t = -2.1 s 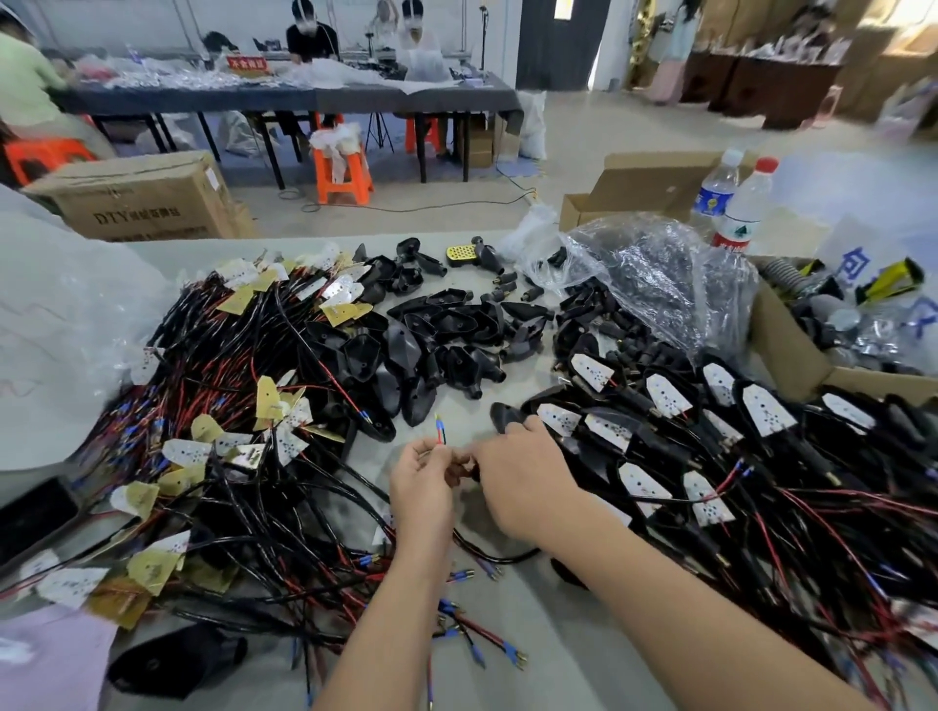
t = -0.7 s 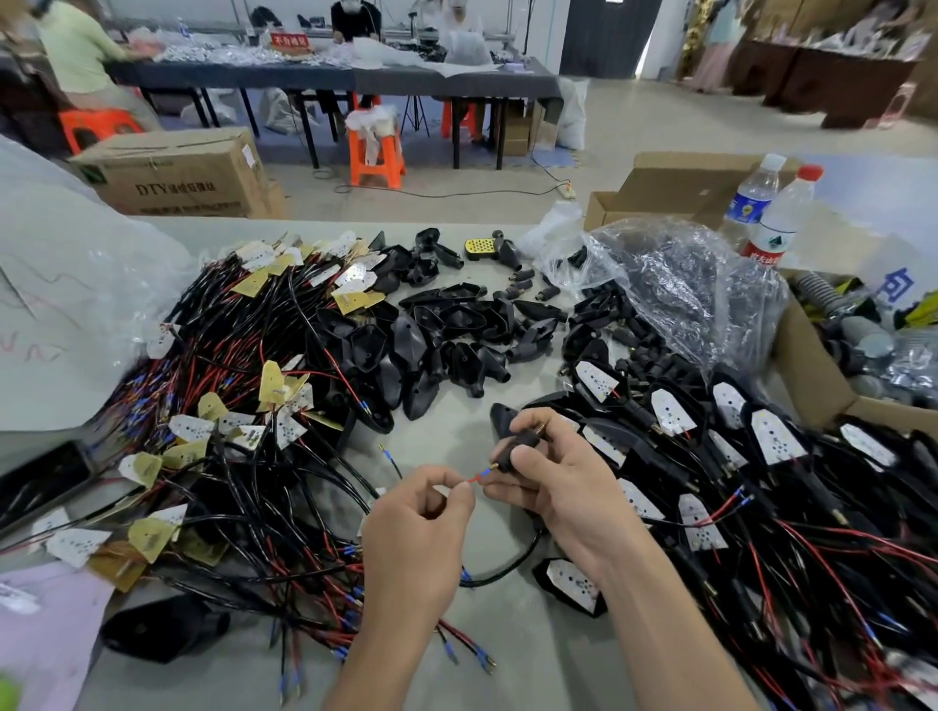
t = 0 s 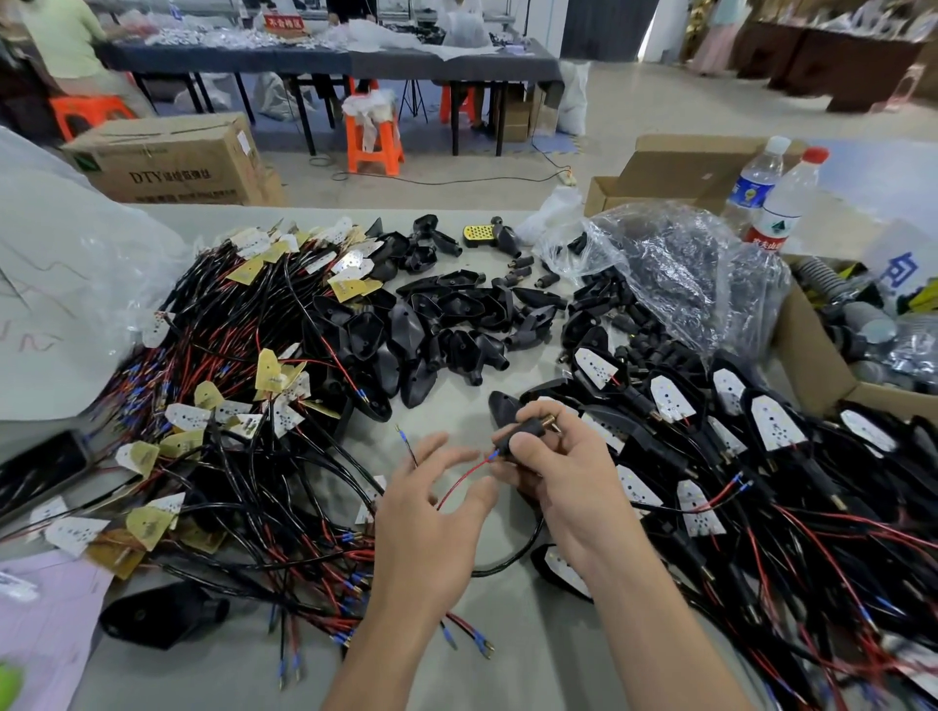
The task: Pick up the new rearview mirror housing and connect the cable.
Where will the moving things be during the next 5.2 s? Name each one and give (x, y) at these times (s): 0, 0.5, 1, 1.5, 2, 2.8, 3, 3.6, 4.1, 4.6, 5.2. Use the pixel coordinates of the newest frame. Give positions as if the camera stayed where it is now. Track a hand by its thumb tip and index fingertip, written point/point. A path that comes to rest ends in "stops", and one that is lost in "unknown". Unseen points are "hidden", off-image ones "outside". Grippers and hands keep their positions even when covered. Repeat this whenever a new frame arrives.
black rubber stem connector: (519, 434) (521, 437) (521, 449) (531, 469) (530, 473) (523, 480) (520, 488) (503, 491) (509, 496) (508, 501) (558, 483)
black and red cable with LED board: (498, 566) (499, 580) (503, 574) (503, 578) (502, 572) (498, 579) (498, 585) (497, 583) (496, 581) (505, 590) (513, 561)
left hand: (489, 475)/(482, 448) (484, 477)/(475, 516) (468, 487)/(465, 526) (494, 507)/(504, 463) (487, 495)/(495, 503) (492, 507)/(500, 502) (497, 511)/(505, 504) (486, 504)/(495, 504) (473, 524)/(483, 533) (491, 530)/(505, 535) (419, 493)/(349, 436)
right hand: (509, 444)/(515, 421) (510, 442)/(515, 421) (510, 465)/(510, 439) (495, 493)/(512, 463) (496, 493)/(511, 466) (475, 495)/(486, 489) (474, 508)/(486, 504) (526, 475)/(509, 472) (531, 473)/(521, 477) (524, 463)/(507, 467) (587, 455)/(570, 461)

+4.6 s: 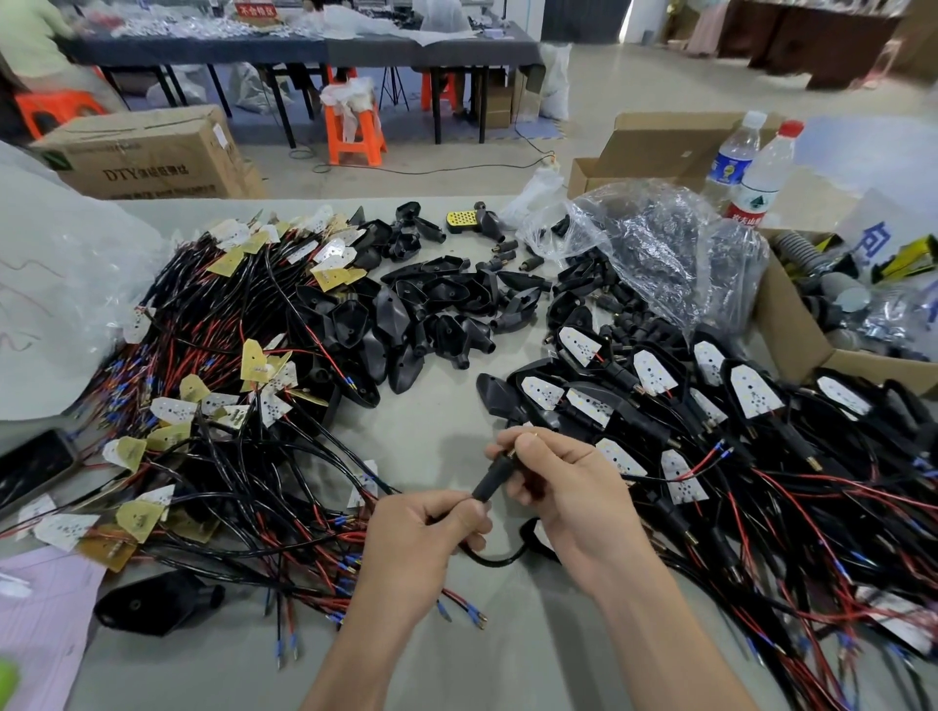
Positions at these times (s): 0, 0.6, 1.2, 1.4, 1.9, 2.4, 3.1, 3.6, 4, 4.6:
black rubber stem connector: (495, 475) (545, 458) (533, 467) (531, 471) (517, 478) (513, 487) (516, 497) (521, 490) (509, 494) (502, 495)
black and red cable with LED board: (495, 561) (503, 534) (500, 548) (499, 551) (514, 556) (510, 568) (515, 582) (523, 571) (518, 573) (513, 569)
left hand: (480, 506)/(493, 509) (408, 472)/(335, 419) (445, 458)/(463, 460) (460, 459)/(479, 486) (486, 541)/(476, 566) (482, 556)/(478, 573) (481, 574)/(441, 594) (483, 544)/(471, 567) (486, 536)/(451, 560) (487, 525)/(494, 538)
right hand: (510, 438)/(493, 442) (572, 429)/(555, 435) (557, 436)/(542, 438) (552, 438)/(540, 439) (534, 437)/(518, 445) (527, 451)/(513, 455) (520, 457)/(507, 465) (530, 448)/(515, 452) (517, 454)/(502, 452) (518, 457)/(503, 452)

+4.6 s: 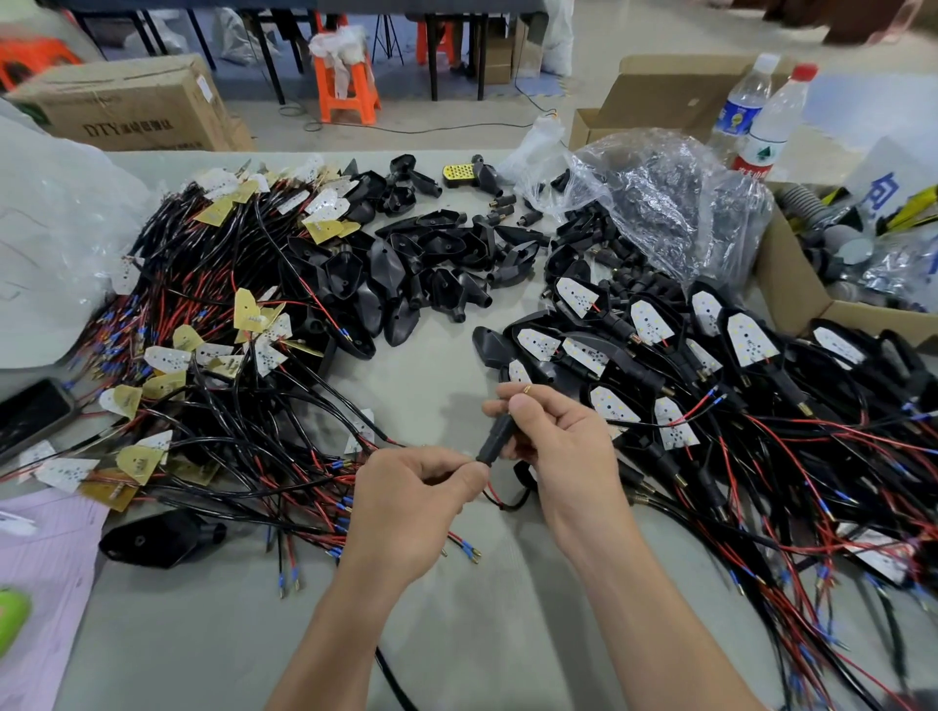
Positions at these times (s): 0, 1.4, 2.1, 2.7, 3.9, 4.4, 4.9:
black rubber stem connector: (497, 438) (472, 390) (457, 377) (461, 385) (474, 401) (474, 419) (487, 415)
black mirror housing: (513, 374) (499, 398) (498, 400) (463, 454) (419, 442) (435, 443) (438, 435)
black and red cable with LED board: (507, 506) (480, 348) (449, 334) (514, 255) (583, 357) (568, 346) (584, 371)
left hand: (482, 466)/(488, 476) (474, 400)/(485, 393) (469, 390)/(478, 378) (471, 406)/(488, 418) (429, 436)/(431, 422) (455, 451)/(463, 419) (430, 434)/(438, 417)
right hand: (513, 401)/(498, 396) (463, 305)/(449, 327) (425, 271)/(404, 283) (577, 62)/(551, 71) (485, 389)/(478, 390) (479, 402)/(478, 408) (502, 393)/(488, 400)

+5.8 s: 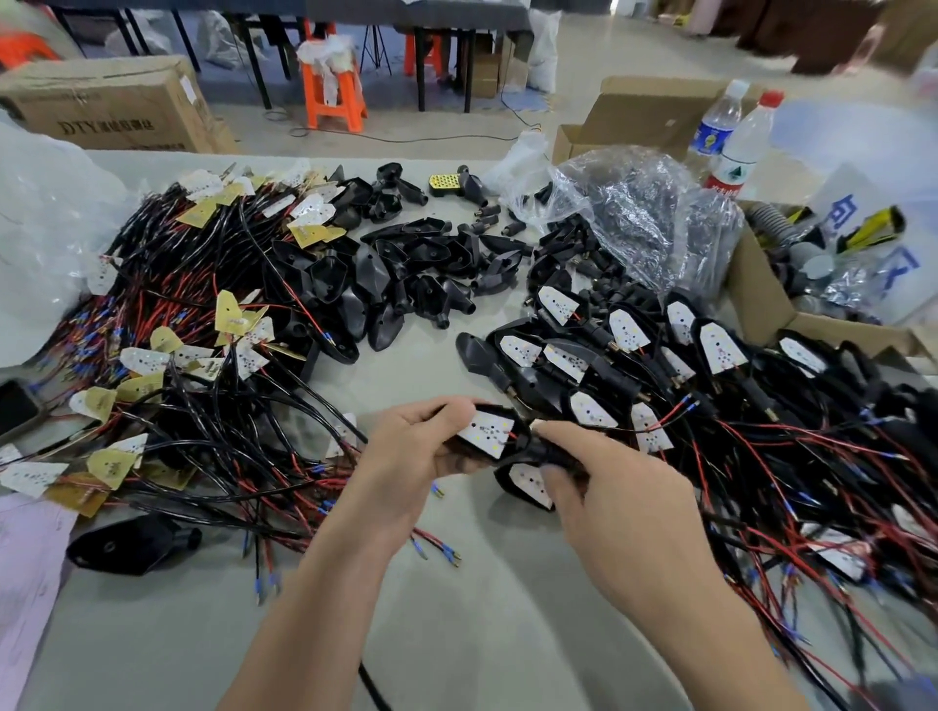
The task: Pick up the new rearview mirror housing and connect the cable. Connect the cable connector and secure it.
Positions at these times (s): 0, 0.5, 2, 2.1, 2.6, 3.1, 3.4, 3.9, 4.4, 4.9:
black mirror housing: (490, 432) (714, 344) hidden hidden hidden hidden hidden hidden hidden hidden
black and red cable with LED board: (703, 513) (788, 498) hidden hidden hidden hidden hidden hidden hidden hidden
black and red cable with LED board: hidden hidden (437, 303) (460, 297) (491, 295) (523, 297) (480, 311) (506, 294) (537, 299) (539, 309)
black mirror housing: hidden hidden (388, 319) (388, 319) (388, 319) (388, 319) (388, 319) (386, 323) (433, 389) (439, 404)
left hand: (474, 406)/(499, 414) (502, 412)/(517, 390) (367, 391)/(370, 371) (422, 387)/(439, 385) (454, 387)/(468, 413) (402, 326)/(382, 299) (381, 323)/(384, 322) (390, 344)/(370, 323) (438, 372)/(413, 411) (445, 427)/(457, 429)
right hand: (543, 470)/(533, 427) (688, 393)/(688, 337) (446, 324)/(425, 324) (460, 331)/(440, 332) (476, 342)/(465, 347) (503, 350)/(490, 349) (476, 376)/(473, 382) (477, 367)/(463, 364) (503, 360)/(490, 357) (500, 355)/(485, 349)

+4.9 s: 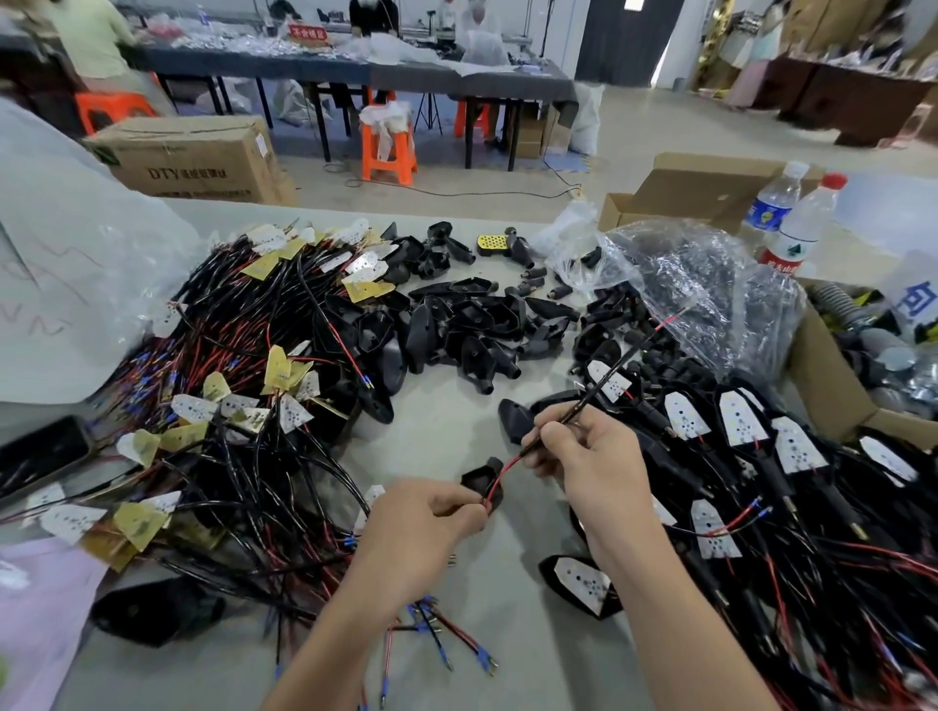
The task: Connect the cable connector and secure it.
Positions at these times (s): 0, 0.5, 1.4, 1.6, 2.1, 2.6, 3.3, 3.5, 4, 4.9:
black and red cable with LED board: (594, 390) (586, 424) (618, 444) (612, 450) (600, 419) (599, 433) (570, 425) (568, 418) (542, 410) (583, 444)
black mirror housing: (482, 482) (482, 482) (479, 490) (467, 478) (471, 488) (474, 486) (467, 496) (463, 494) (459, 499) (475, 526)
left hand: (487, 510)/(500, 514) (480, 503)/(475, 530) (454, 513)/(478, 471) (448, 507)/(455, 452) (439, 525)/(436, 474) (442, 532)/(437, 479) (446, 551)/(438, 496) (445, 549)/(439, 497) (439, 545)/(434, 499) (471, 541)/(489, 503)
right hand: (549, 435)/(534, 428) (537, 481)/(523, 480) (550, 452)/(539, 449) (533, 466)/(520, 465) (538, 463)/(527, 463) (539, 463)/(532, 463) (518, 470)/(503, 469) (520, 470)/(501, 474) (504, 485)/(489, 489) (499, 511)/(488, 497)

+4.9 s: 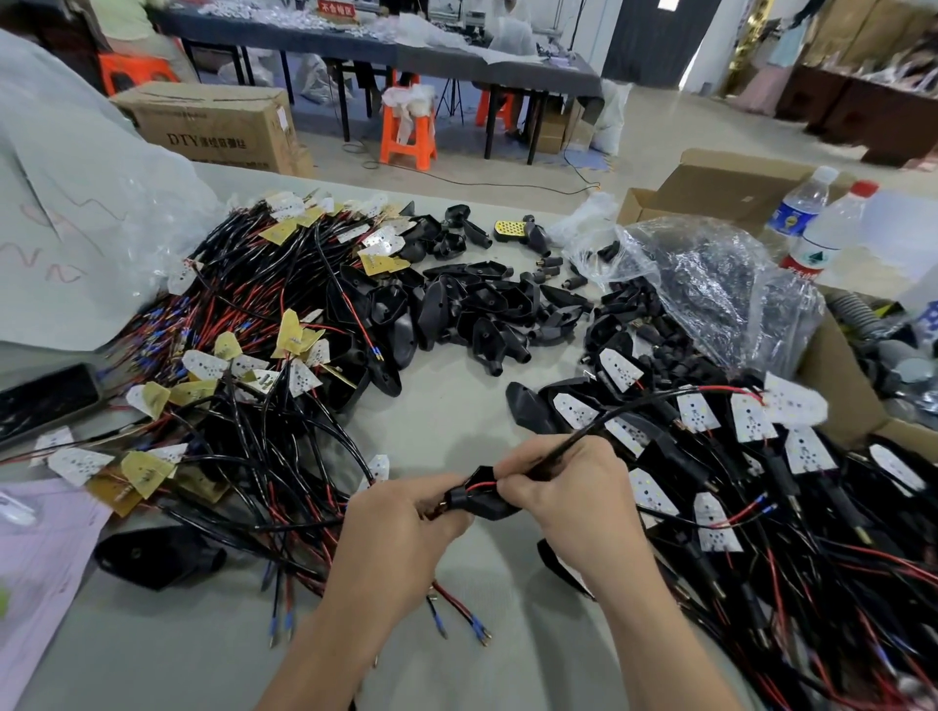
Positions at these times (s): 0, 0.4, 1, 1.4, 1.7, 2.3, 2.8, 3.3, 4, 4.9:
black and red cable with LED board: (594, 425) (590, 433) (616, 515) (435, 414) (475, 443) (462, 451) (467, 457) (466, 481) (465, 500) (475, 472)
black mirror housing: (482, 494) (492, 495) (473, 475) (488, 567) (500, 574) (492, 568) (491, 562) (496, 566) (495, 574) (498, 580)
black rubber stem connector: hidden hidden hidden hidden hidden hidden hidden (537, 349) (522, 364) (524, 375)
left hand: (473, 514)/(496, 476) (456, 494)/(497, 472) (425, 421)/(442, 426) (359, 323)/(378, 310) (451, 327)/(458, 308) (486, 367)/(488, 355) (482, 372)/(489, 357) (495, 374)/(504, 364) (500, 371)/(512, 363) (491, 412)/(493, 390)
right hand: (504, 486)/(494, 470) (495, 491)/(495, 484) (432, 472)/(440, 468) (441, 475)/(456, 439) (463, 384)/(461, 403) (651, 322)/(654, 340) (654, 329)/(653, 330) (544, 343)/(538, 337) (534, 355)/(523, 343) (537, 372)/(520, 359)

